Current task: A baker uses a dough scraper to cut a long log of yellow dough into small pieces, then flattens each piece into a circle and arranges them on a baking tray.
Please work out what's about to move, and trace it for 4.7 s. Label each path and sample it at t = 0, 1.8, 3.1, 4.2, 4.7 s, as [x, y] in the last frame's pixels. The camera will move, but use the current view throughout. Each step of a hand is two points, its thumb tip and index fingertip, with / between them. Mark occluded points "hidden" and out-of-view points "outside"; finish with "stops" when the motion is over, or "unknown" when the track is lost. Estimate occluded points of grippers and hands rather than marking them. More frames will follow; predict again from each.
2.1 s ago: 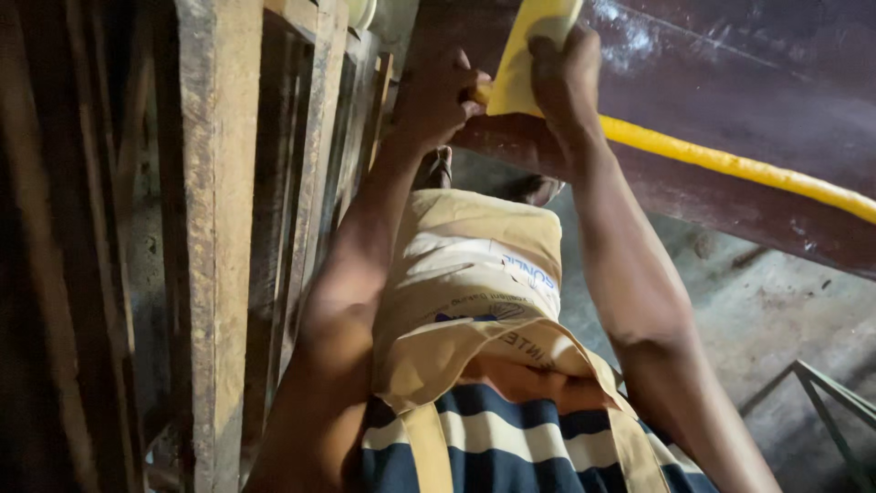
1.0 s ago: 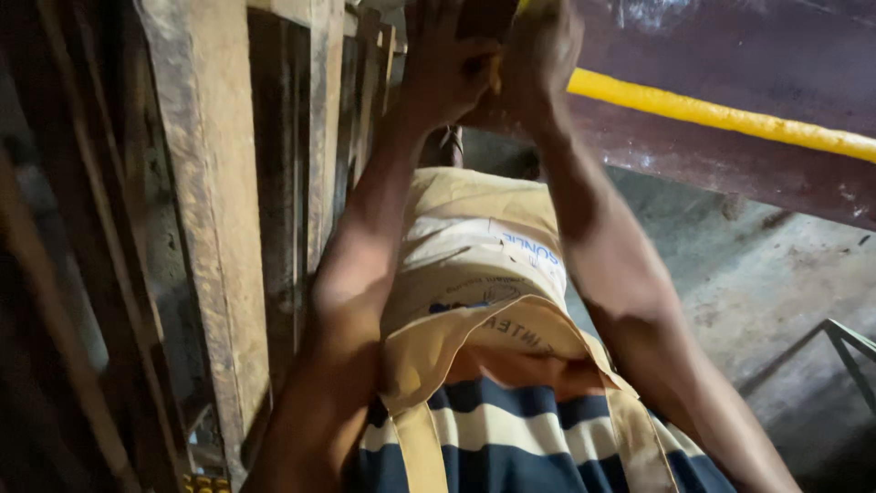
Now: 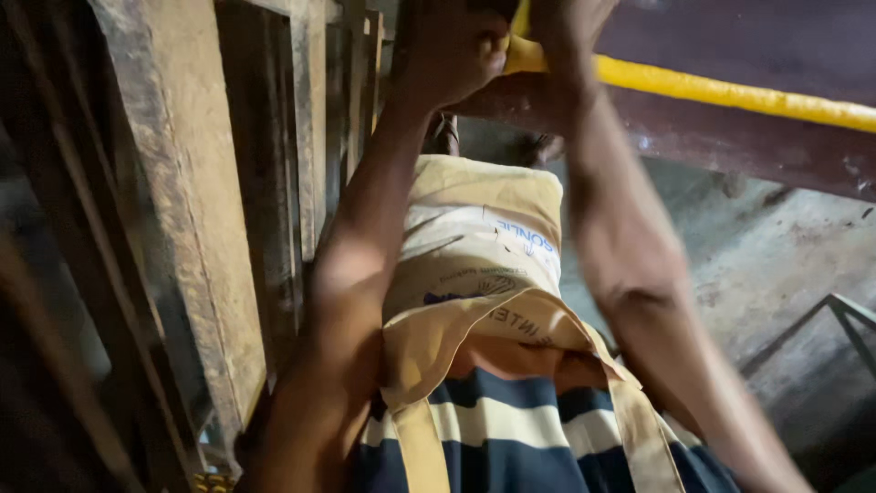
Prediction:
yellow plastic dough scraper: [521, 16] hidden [590, 54] hidden [639, 58]
left hand: [498, 43]/[496, 51] [547, 45]/[542, 45] [569, 60]/[569, 42] [594, 74]/[594, 51] [606, 81]/[605, 58]

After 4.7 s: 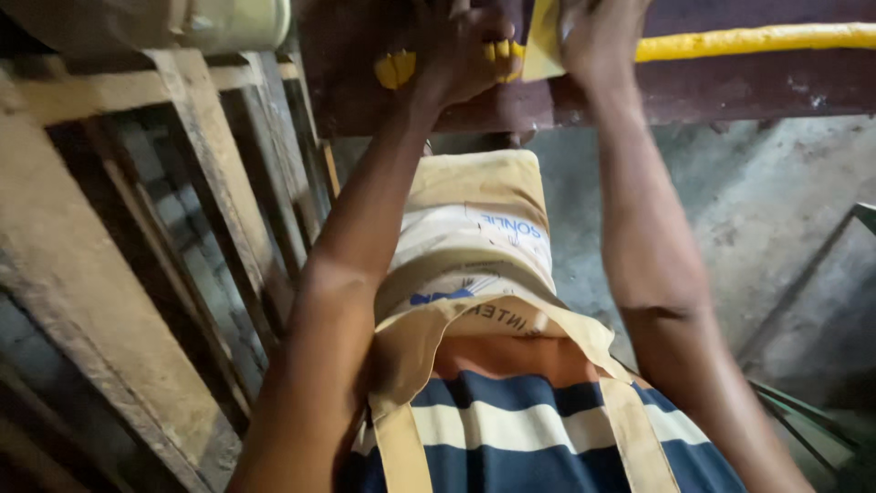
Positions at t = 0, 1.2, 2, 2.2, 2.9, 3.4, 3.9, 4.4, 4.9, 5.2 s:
yellow plastic dough scraper: [545, 36] [577, 33] [588, 34] [594, 24] [608, 2] [604, 3] [628, 26] [649, 24] [661, 22] outside
left hand: [517, 67]/[511, 44] [540, 64]/[534, 37] [555, 55]/[549, 35] [547, 58]/[546, 41] [562, 66]/[568, 38] [577, 48]/[580, 39] [608, 42]/[593, 31] [623, 48]/[605, 29] [653, 44]/[615, 24] [612, 64]/[615, 33]
right hand: outside/[587, 23] [604, 0]/[611, 26] [606, 16]/[606, 17] unknown

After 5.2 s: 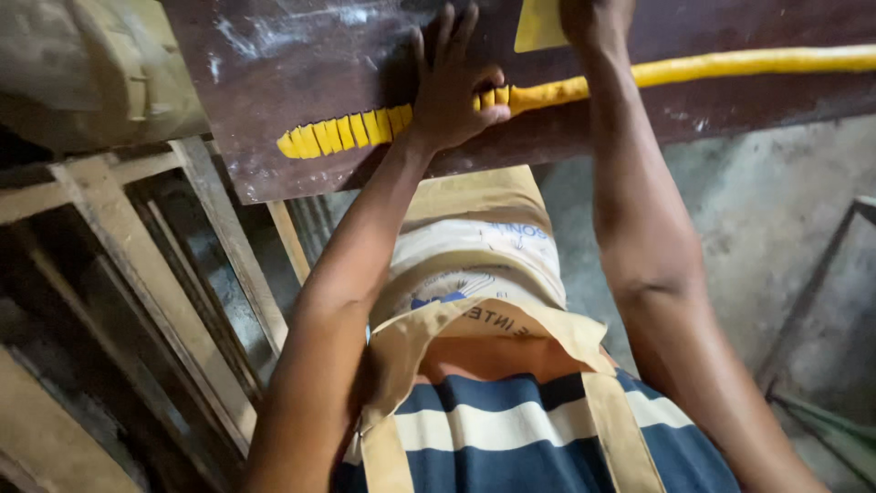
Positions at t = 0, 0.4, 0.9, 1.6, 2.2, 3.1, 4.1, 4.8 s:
yellow plastic dough scraper: [542, 21] [631, 4] [563, 73] [560, 68] [558, 65] [581, 38] [598, 70] [609, 66]
left hand: [502, 118]/[496, 93] [504, 120]/[515, 95] [528, 103]/[523, 86] [511, 102]/[513, 96] [542, 94]/[526, 76] [539, 104]/[538, 86] [584, 87]/[562, 75] [589, 85]/[576, 69]
right hand: outside/[575, 3] outside [567, 53]/[577, 39] unknown

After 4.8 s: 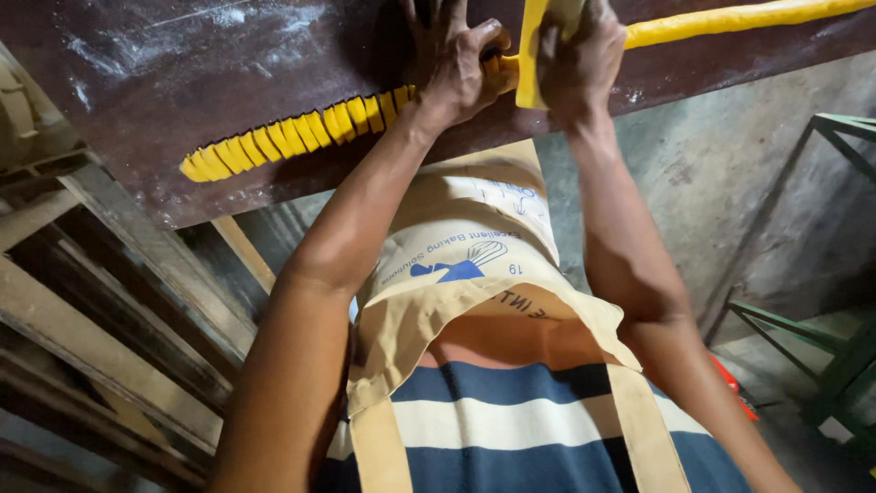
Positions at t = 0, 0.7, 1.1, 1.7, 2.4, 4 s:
yellow plastic dough scraper: [539, 45] [546, 38] [573, 33] [586, 31] [601, 29] outside
left hand: [517, 71]/[503, 52] [526, 61]/[513, 47] [551, 61]/[523, 47] [562, 67]/[539, 45] [583, 48]/[559, 36] [619, 47]/[581, 24]
right hand: [560, 8]/[563, 9] [567, 1]/[568, 7] outside unknown

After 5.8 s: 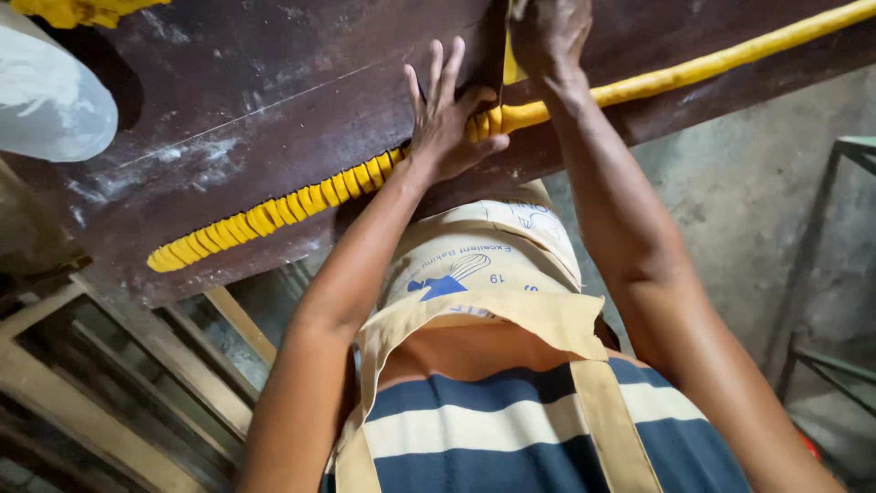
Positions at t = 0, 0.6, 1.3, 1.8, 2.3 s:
yellow plastic dough scraper: [513, 48] [549, 77] [528, 45] [541, 87] [563, 87]
left hand: [510, 141]/[496, 103] [525, 131]/[516, 110] [508, 129]/[507, 117] [517, 103]/[516, 103] [546, 116]/[526, 97]
right hand: outside/[526, 1] [560, 48]/[566, 46] outside/[549, 3] [552, 63]/[554, 66] [573, 67]/[581, 66]

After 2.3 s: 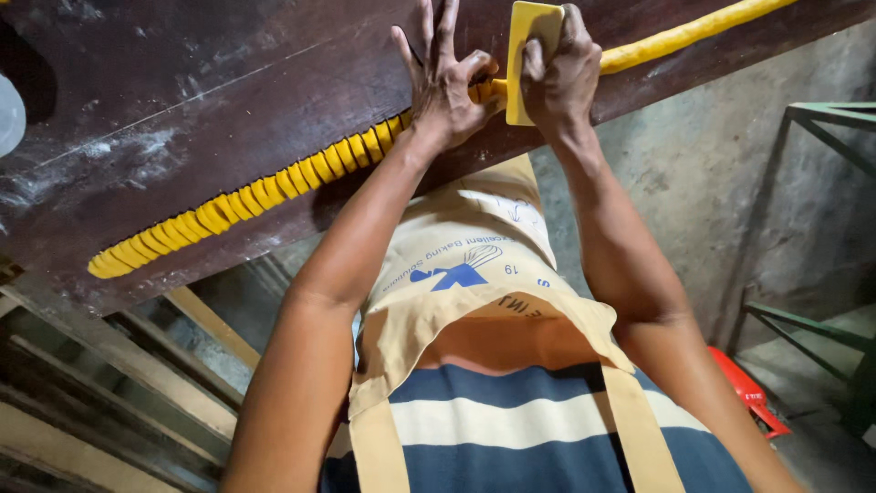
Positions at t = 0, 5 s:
yellow plastic dough scraper: [531, 63] [635, 36]
left hand: [514, 94]/[492, 73] [603, 70]/[565, 24]
right hand: [541, 41]/[549, 40] [649, 10]/[644, 16]

